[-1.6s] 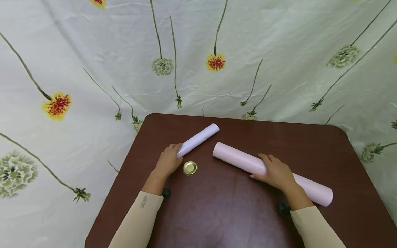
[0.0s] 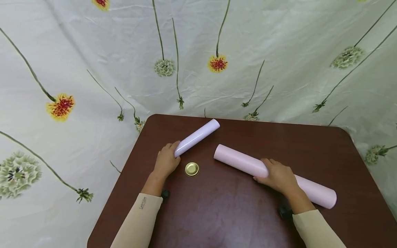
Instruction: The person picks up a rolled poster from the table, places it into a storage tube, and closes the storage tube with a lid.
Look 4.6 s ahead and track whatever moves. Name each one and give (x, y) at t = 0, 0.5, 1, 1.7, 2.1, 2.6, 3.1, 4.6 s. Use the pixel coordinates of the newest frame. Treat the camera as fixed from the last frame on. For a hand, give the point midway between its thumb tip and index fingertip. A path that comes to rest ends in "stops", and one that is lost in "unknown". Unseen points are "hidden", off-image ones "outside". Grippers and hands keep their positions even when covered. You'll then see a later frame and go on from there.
rolled white poster: (195, 138) (196, 137) (197, 136) (201, 136) (203, 138) (203, 142) (204, 145) (203, 147)
pink storage tube: (272, 175) (274, 173) (277, 170) (285, 166) (290, 165) (291, 163) stops
right hand: (249, 169) (251, 166) (255, 164) (263, 159) (269, 158) stops

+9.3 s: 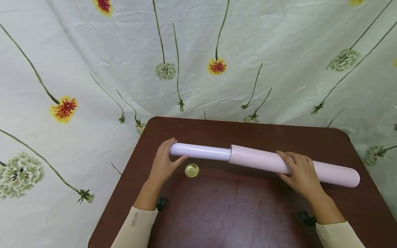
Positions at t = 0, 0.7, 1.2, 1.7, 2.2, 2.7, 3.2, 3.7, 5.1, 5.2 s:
pink storage tube: (293, 165) (293, 166) (292, 166) (291, 167) (291, 166) (290, 166) (288, 166) (288, 166) stops
right hand: (270, 163) (269, 163) (268, 164) (268, 165) (267, 164) (266, 164) (265, 164) (264, 164) stops

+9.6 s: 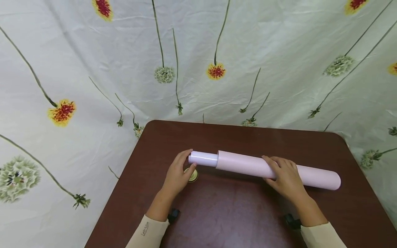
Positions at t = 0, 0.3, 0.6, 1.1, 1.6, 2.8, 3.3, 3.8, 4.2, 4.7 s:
pink storage tube: (279, 170) (278, 171) (278, 171) (276, 171) (274, 172) (268, 173) stops
left hand: (187, 156) (188, 156) (189, 157) (191, 158) (192, 159) (197, 161) (198, 163) stops

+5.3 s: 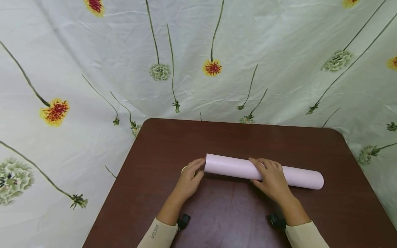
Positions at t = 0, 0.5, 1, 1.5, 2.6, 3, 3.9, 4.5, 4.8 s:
round gold lid: (184, 169) (184, 169) (188, 173) (189, 173) (193, 162) (195, 162) (197, 161) (201, 159) (201, 160)
left hand: (197, 164) (191, 164) (184, 170) (182, 171) (189, 160) (190, 161) (192, 157) (194, 156) (195, 155)

